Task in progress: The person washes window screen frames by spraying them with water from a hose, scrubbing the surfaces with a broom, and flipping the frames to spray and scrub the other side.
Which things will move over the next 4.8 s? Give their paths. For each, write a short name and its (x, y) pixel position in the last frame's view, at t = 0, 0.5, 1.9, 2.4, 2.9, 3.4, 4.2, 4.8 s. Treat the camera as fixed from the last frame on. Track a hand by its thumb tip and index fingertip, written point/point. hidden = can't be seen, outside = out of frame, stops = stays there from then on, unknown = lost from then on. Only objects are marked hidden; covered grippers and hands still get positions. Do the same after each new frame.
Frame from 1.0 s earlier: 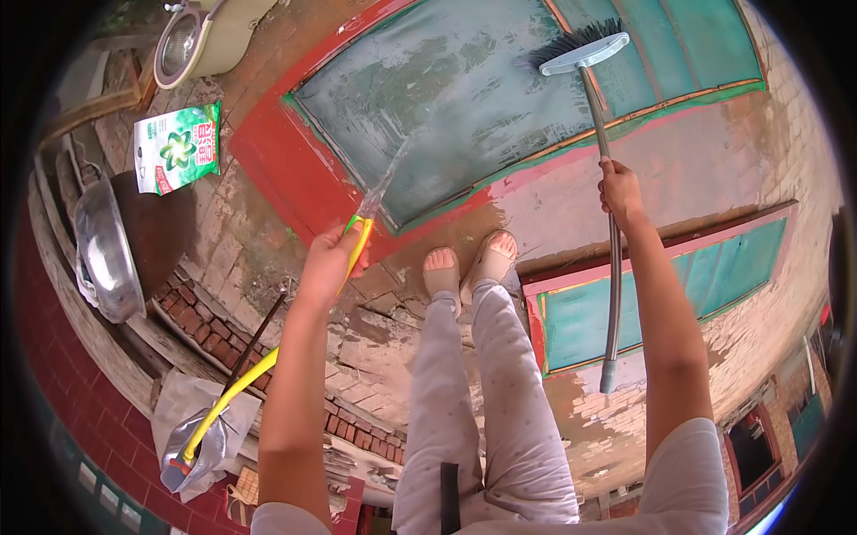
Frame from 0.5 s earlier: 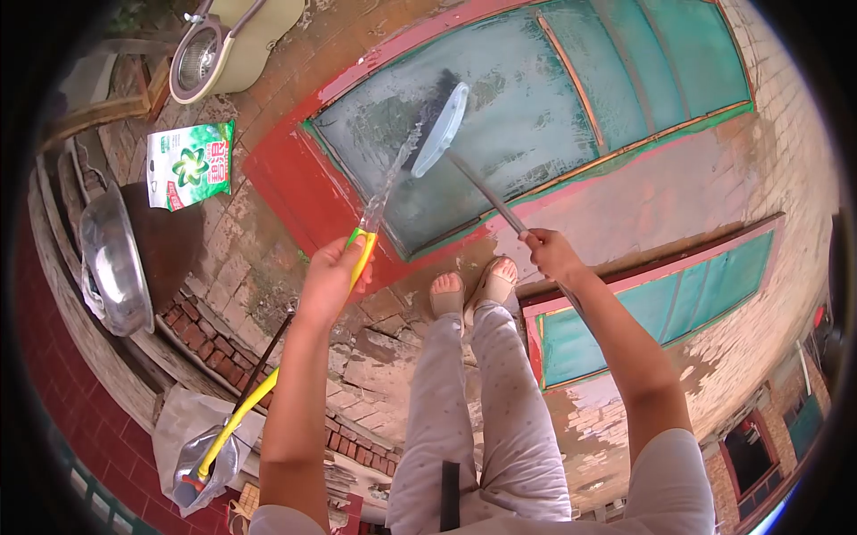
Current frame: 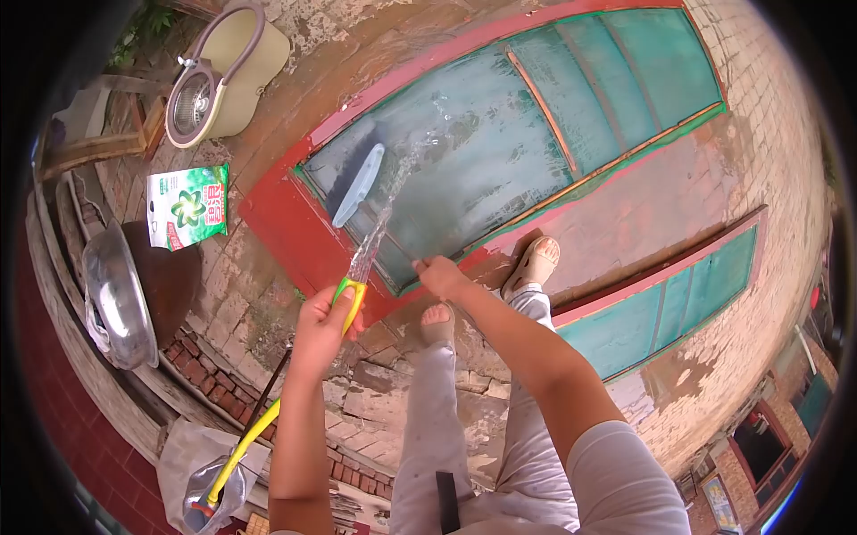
long-handled broom with light blue head: (406, 254) (619, 137) (452, 334) (605, 251) (563, 126) (528, 143) (502, 189) (582, 118)
yellow garden hose with green-orange nozzle: (262, 424) (278, 429) (292, 495) (315, 477) (316, 416) (296, 396) (302, 384) (318, 383)
left hand: (351, 289)/(362, 304) (360, 326)/(367, 341) (423, 363)/(426, 374) (408, 368)/(406, 380) (384, 345)/(375, 368) (374, 338)/(370, 358) (371, 312)/(376, 333) (384, 312)/(387, 332)
right hand: (415, 262)/(423, 272) (616, 145)/(606, 156) (455, 363)/(449, 364) (605, 285)/(588, 289) (569, 134)/(558, 145) (533, 147)/(521, 160) (518, 191)/(522, 210) (583, 125)/(580, 143)

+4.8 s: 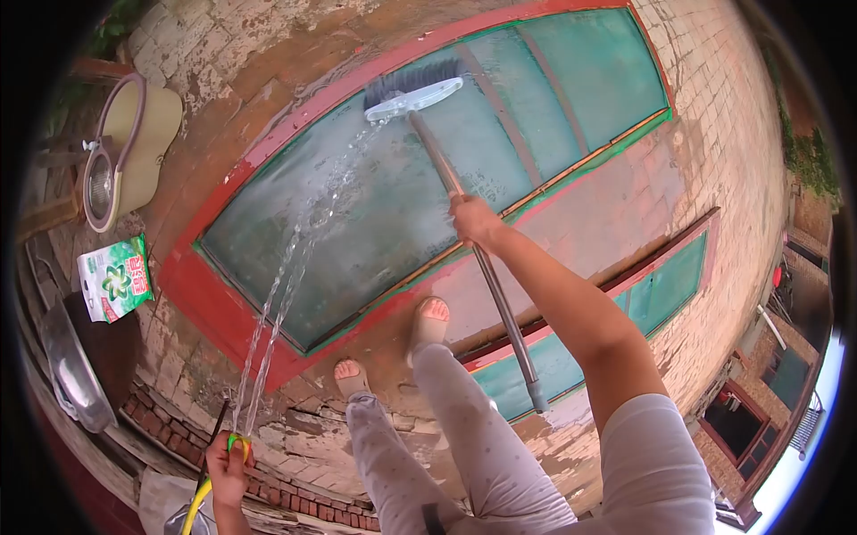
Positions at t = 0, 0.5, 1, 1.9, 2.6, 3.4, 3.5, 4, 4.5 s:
long-handled broom with light blue head: (451, 183) (565, 278) (552, 307) (405, 395) (521, 308) (442, 262) (419, 282) (407, 355) (434, 380)
yellow garden hose with green-orange nozzle: (201, 495) (226, 503) (239, 512) (242, 512) (225, 527) (214, 525) (214, 525) (216, 532) outside
left hand: (237, 439)/(245, 452) (279, 461)/(280, 469) (306, 465)/(309, 472) (304, 437)/(310, 442) (277, 465)/(283, 472) (255, 485)/(263, 491) (255, 482)/(263, 488) (266, 490)/(275, 496) (252, 490)/(263, 497)
right hand: (451, 193)/(449, 215) (564, 283)/(557, 298) (550, 319)/(542, 334) (410, 414)/(415, 413) (509, 328)/(494, 335) (436, 280)/(429, 299) (424, 328)/(419, 346) (417, 415)/(412, 430) (434, 439)/(429, 452)

